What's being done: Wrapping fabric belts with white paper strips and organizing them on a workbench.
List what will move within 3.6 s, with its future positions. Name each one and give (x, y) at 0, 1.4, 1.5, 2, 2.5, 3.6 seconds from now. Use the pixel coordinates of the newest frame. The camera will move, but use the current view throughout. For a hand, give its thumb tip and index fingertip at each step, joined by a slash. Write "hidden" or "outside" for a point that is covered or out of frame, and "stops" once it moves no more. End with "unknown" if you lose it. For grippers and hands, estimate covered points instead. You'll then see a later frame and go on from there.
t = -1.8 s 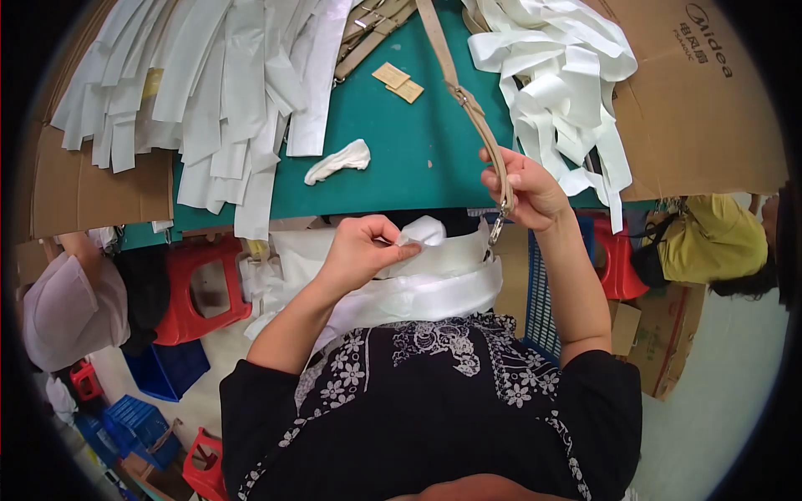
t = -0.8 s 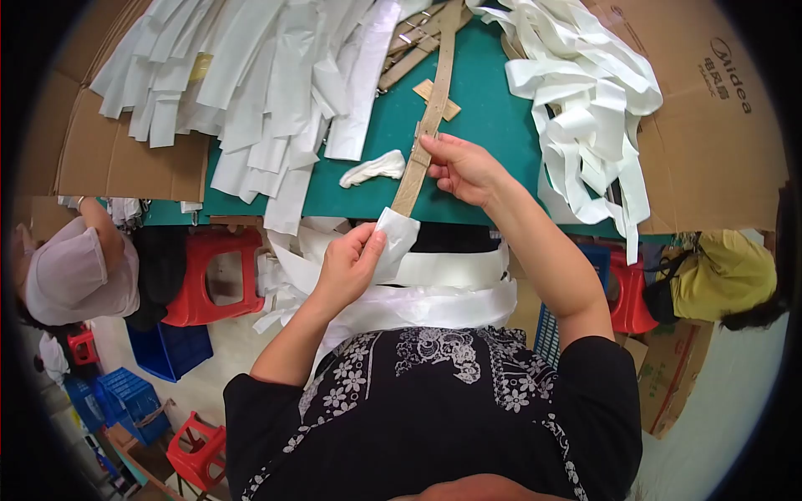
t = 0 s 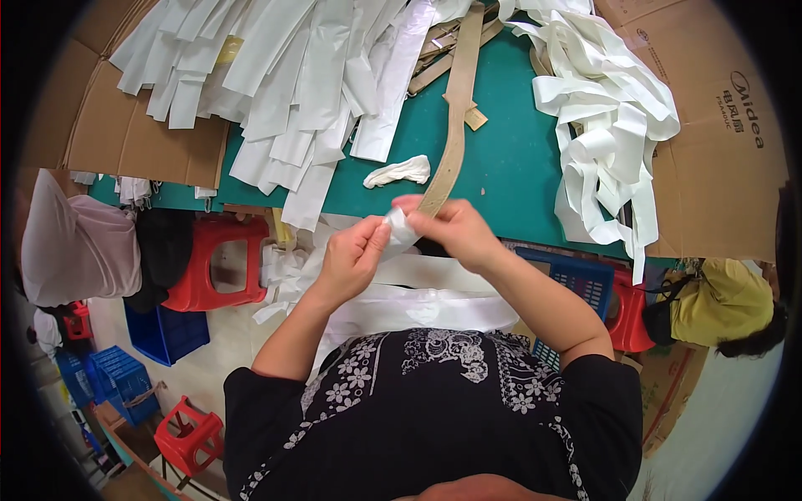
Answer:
beige strap with metal clasps: (457, 113) (452, 182) (469, 182) (417, 214) (411, 235) hidden
white paper sleeve: (396, 233) (360, 241) (367, 241) (362, 239) (362, 247) (462, 344)
left hand: (386, 228)/(392, 227) (352, 230)/(358, 229) (354, 229)/(362, 227) (353, 227)/(359, 226) (350, 232)/(358, 232) (327, 340)/(317, 332)
right hand: (415, 206)/(403, 202) (513, 136)/(476, 113) (510, 141)/(470, 118) (441, 196)/(405, 165) (466, 182)/(400, 164) (596, 329)/(595, 315)

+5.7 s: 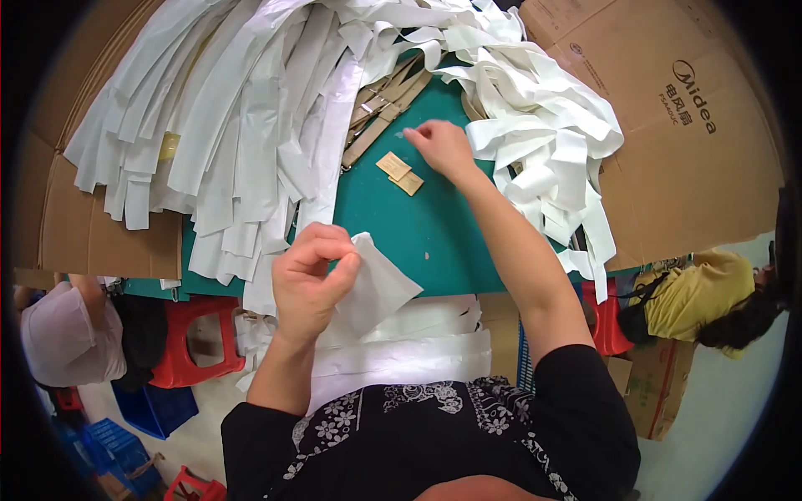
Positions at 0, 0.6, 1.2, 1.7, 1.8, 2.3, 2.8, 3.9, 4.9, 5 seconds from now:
beige strap with metal clasps: hidden (446, 139) (470, 199) (433, 188) (421, 191) (426, 192) (459, 160) (481, 181) (458, 185) (457, 181)
white paper sleeve: (370, 288) (360, 298) (392, 310) (386, 300) (381, 312) (378, 289) (388, 258) (379, 262) (370, 274) (368, 274)
left hand: (358, 257)/(358, 256) (357, 278)/(360, 271) (392, 300)/(390, 293) (379, 277)/(383, 268) (378, 277)/(383, 273) (367, 265)/(369, 265) (377, 235)/(381, 225) (382, 241)/(378, 233) (370, 246)/(367, 246) (368, 242)/(366, 243)
right hand: (406, 136)/(421, 136) (434, 114)/(430, 126) (447, 221)/(433, 213) (396, 252)/(387, 256) (399, 253)/(388, 253) (437, 178)/(405, 182) (414, 195)/(416, 186) (438, 252)/(442, 238) (394, 249)/(400, 244) (391, 256)/(393, 248)

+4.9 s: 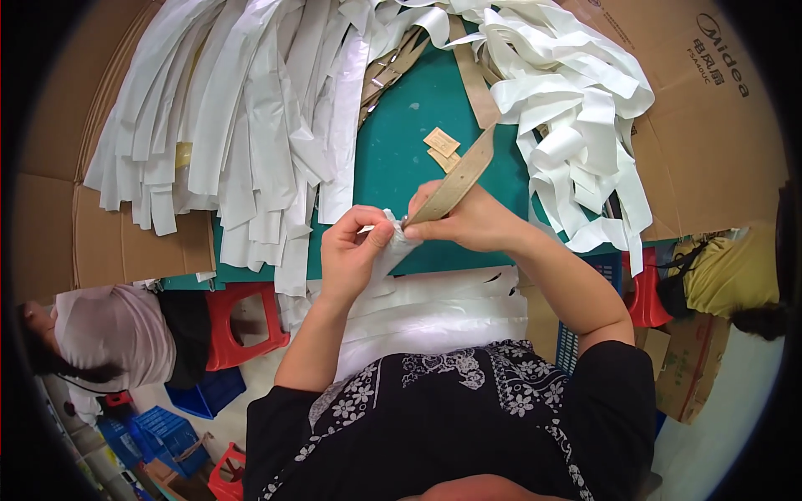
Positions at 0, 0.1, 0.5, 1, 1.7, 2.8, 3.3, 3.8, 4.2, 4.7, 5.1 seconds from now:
beige strap with metal clasps: (476, 157) (475, 153) (440, 127) (404, 125) (479, 125) (397, 75) (441, 115) (408, 157) (436, 144) (452, 141) (415, 139)
white paper sleeve: (391, 253) (389, 254) (375, 255) (360, 266) (309, 303) (320, 278) (340, 275) (333, 289) (348, 240) (359, 239) (357, 264)
left hand: (389, 226)/(386, 225) (387, 222)/(386, 222) (378, 201)/(379, 203) (368, 173)/(365, 171) (229, 338)/(213, 319) (312, 234)/(313, 230) (343, 217)/(348, 217) (343, 225)/(347, 220) (368, 239)/(350, 255) (361, 243)/(351, 253) (355, 234)/(359, 245)
right hand: (412, 228)/(419, 222) (411, 234)/(414, 226) (402, 181)/(401, 183) (391, 167)/(375, 166) (429, 190)/(438, 167) outside (477, 33)/(437, 2) (413, 87)/(383, 65) (462, 82)/(430, 60) (452, 122)/(420, 86) (367, 199)/(351, 169)

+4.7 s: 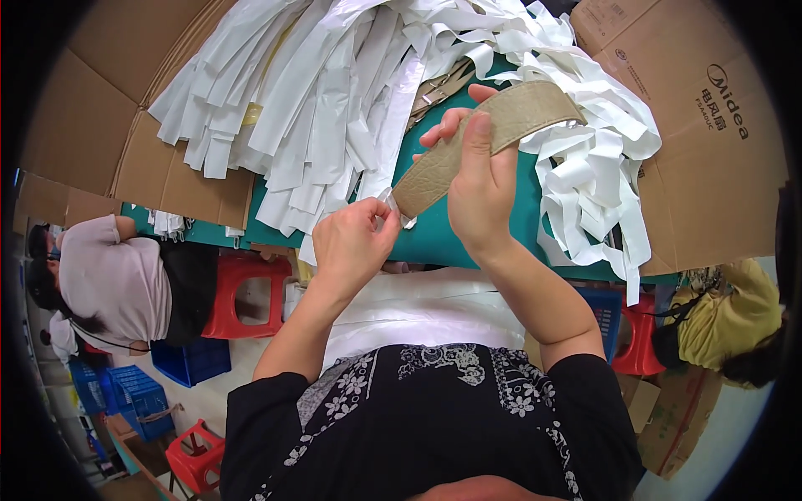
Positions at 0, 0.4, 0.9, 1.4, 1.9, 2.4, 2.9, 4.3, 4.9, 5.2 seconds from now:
beige strap with metal clasps: (482, 132) (455, 133) (428, 189) (395, 236) hidden hidden hidden hidden hidden hidden
white paper sleeve: (393, 210) (391, 224) (384, 230) (385, 262) (462, 330) (464, 348) (434, 337) stops
beige strap with metal clasps: hidden hidden hidden hidden hidden hidden hidden hidden (491, 156) (479, 135)
left hand: (393, 217)/(382, 225) (393, 202)/(393, 214) (390, 228)/(388, 239) (386, 246)/(383, 251) (335, 342)/(325, 330) (379, 358)/(372, 345) (418, 310)/(418, 297) (409, 233)/(417, 236) (403, 231)/(403, 232) (407, 230)/(403, 225)
right hand: (485, 115)/(466, 93) (412, 169)/(402, 148) (422, 166)/(409, 160) (404, 217)/(388, 224) (612, 304)/(603, 296) (584, 329)/(586, 330) (504, 276)/(507, 276) (410, 127)/(408, 112) (480, 144)/(510, 150) (494, 128)/(489, 135)

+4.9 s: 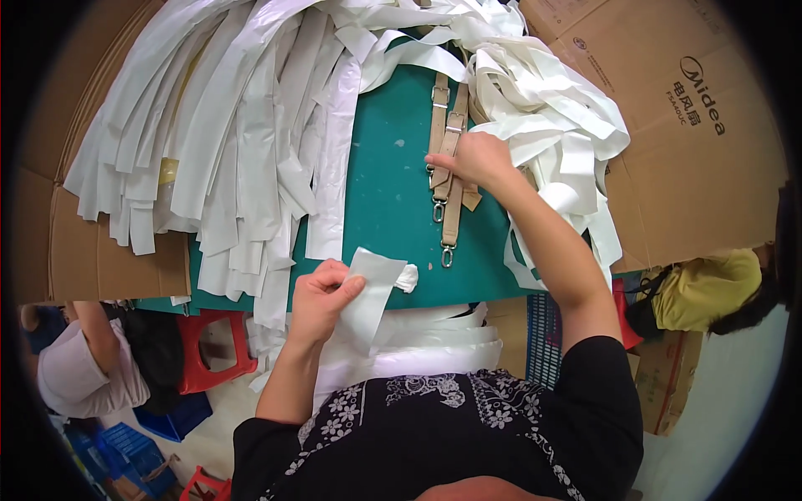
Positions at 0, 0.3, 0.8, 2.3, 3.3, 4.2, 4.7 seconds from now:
beige strap with metal clasps: (450, 148) (445, 153) (446, 186) (380, 186) (399, 215) (387, 111) (437, 166)
white paper sleeve: (370, 294) (373, 301) (369, 313) (358, 312) (362, 308) (381, 237) (298, 318)
left hand: (361, 281)/(362, 282) (366, 281)/(361, 276) (365, 294)/(360, 288) (350, 277)/(363, 274) (355, 288)/(352, 283) (347, 315)/(360, 287) (236, 332)/(219, 297)
right hand: (433, 160)/(467, 162) (452, 147)/(447, 156) (445, 189)/(431, 173) (376, 226)/(361, 231) (402, 279)/(394, 266) (451, 131)/(429, 134) (392, 241)/(403, 214)

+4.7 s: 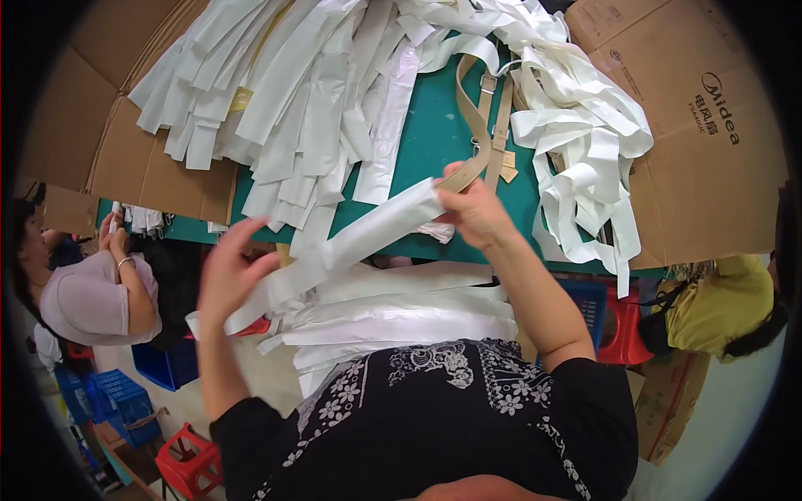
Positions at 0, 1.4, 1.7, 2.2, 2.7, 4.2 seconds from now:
beige strap with metal clasps: (477, 132) (371, 94) (363, 103) (317, 145) (358, 181) (373, 185)
white paper sleeve: (332, 254) (344, 240) (332, 239) (238, 298) (304, 261) (332, 246)
left hand: (268, 261)/(257, 225) (335, 198)/(338, 210) (312, 185)/(320, 197) (223, 240)/(225, 254) (296, 214)/(303, 225) (317, 219)/(321, 226)
right hand: (432, 191)/(443, 171) (474, 10)/outside outside/(316, 5) (295, 92)/(270, 107) (343, 160)/(309, 171) (383, 162)/(361, 151)

